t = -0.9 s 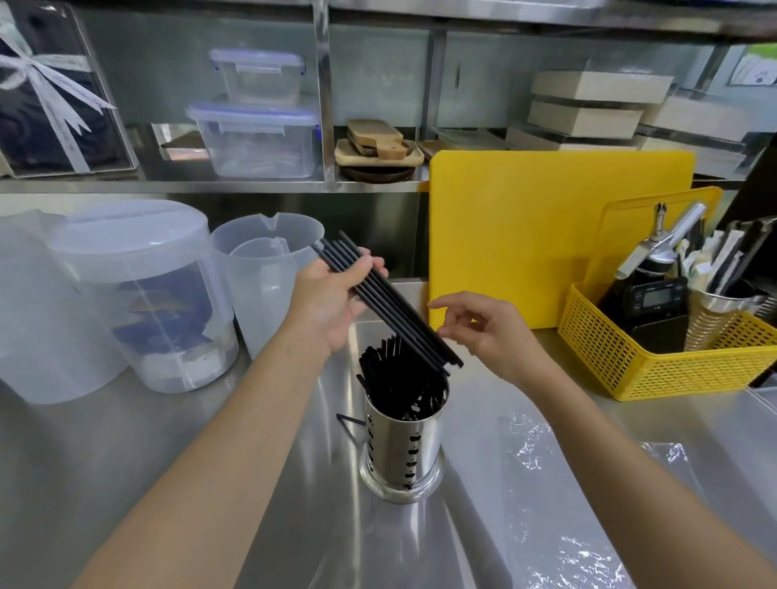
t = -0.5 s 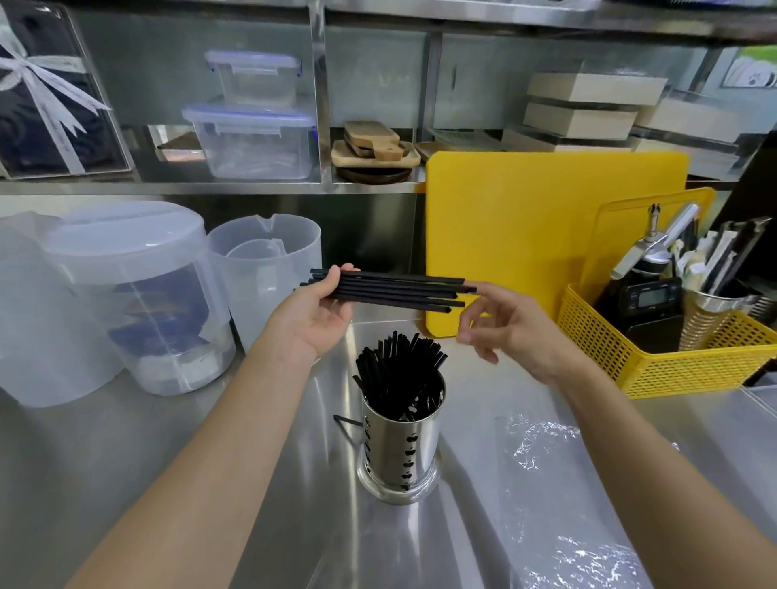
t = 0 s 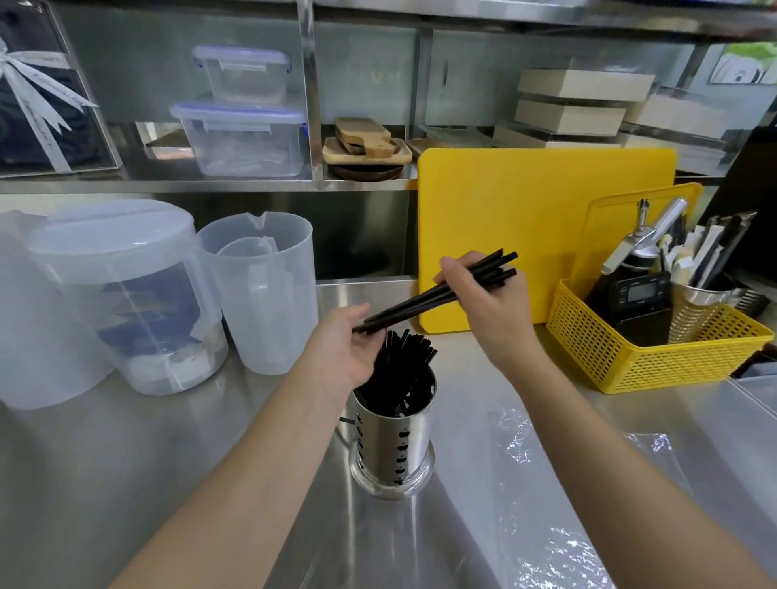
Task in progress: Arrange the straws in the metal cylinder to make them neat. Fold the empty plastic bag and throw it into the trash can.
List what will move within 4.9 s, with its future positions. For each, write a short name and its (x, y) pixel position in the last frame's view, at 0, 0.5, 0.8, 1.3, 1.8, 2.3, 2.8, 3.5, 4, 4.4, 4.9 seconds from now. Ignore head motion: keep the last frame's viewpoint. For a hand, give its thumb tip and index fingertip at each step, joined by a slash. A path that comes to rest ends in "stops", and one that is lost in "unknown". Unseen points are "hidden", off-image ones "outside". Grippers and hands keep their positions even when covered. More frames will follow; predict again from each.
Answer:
small bunch of black straws: (435, 295) (418, 353) (410, 386) hidden hidden hidden hidden hidden hidden hidden hidden
clear plastic bag: (565, 510) (565, 510) (565, 510) (565, 510) (565, 510) (574, 568) (563, 558) (579, 570) outside outside (577, 501)
left hand: (374, 304)/(376, 309) (440, 326)/(433, 301) (418, 347)/(418, 345) (461, 325)/(454, 320) (540, 515)/(522, 492) (522, 534)/(491, 503) (507, 523)/(499, 522) (486, 516)/(520, 536) (506, 548)/(473, 485) (543, 541)/(543, 491) (588, 540)/(544, 497)
right hand: (443, 260)/(436, 284) (398, 347)/(412, 353) (390, 373)/(403, 357) (482, 354)/(487, 343) (676, 529)/(683, 524) (702, 582)/outside outside outside outside outside/(629, 542) (666, 533)/(685, 522)

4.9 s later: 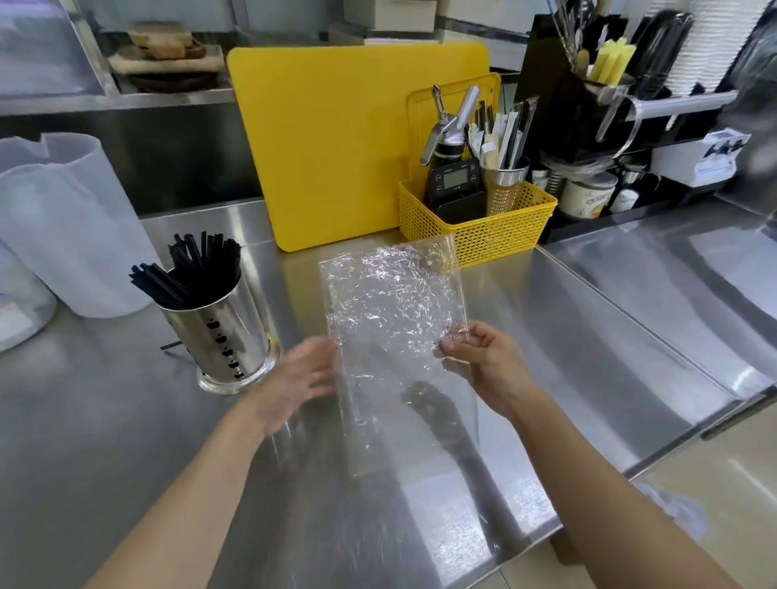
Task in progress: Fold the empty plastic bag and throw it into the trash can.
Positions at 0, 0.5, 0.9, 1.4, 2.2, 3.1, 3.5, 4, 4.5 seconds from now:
clear plastic bag: (398, 352) (385, 361) (387, 409) (368, 392) (316, 488) (530, 417) (687, 451) (762, 476) (722, 479)
left hand: (343, 351)/(349, 346) (339, 355)/(339, 355) (316, 370)/(340, 363) (333, 399)/(301, 334) (227, 488)/(242, 481) (518, 435)/(507, 422) (691, 469)/(695, 473) (775, 478)/(766, 472) (729, 472)/(729, 468)
right hand: (438, 347)/(447, 335) (444, 355)/(447, 350) (449, 367)/(438, 360) (415, 380)/(409, 354) (377, 514)/(364, 502) (604, 426)/(617, 430) outside outside outside

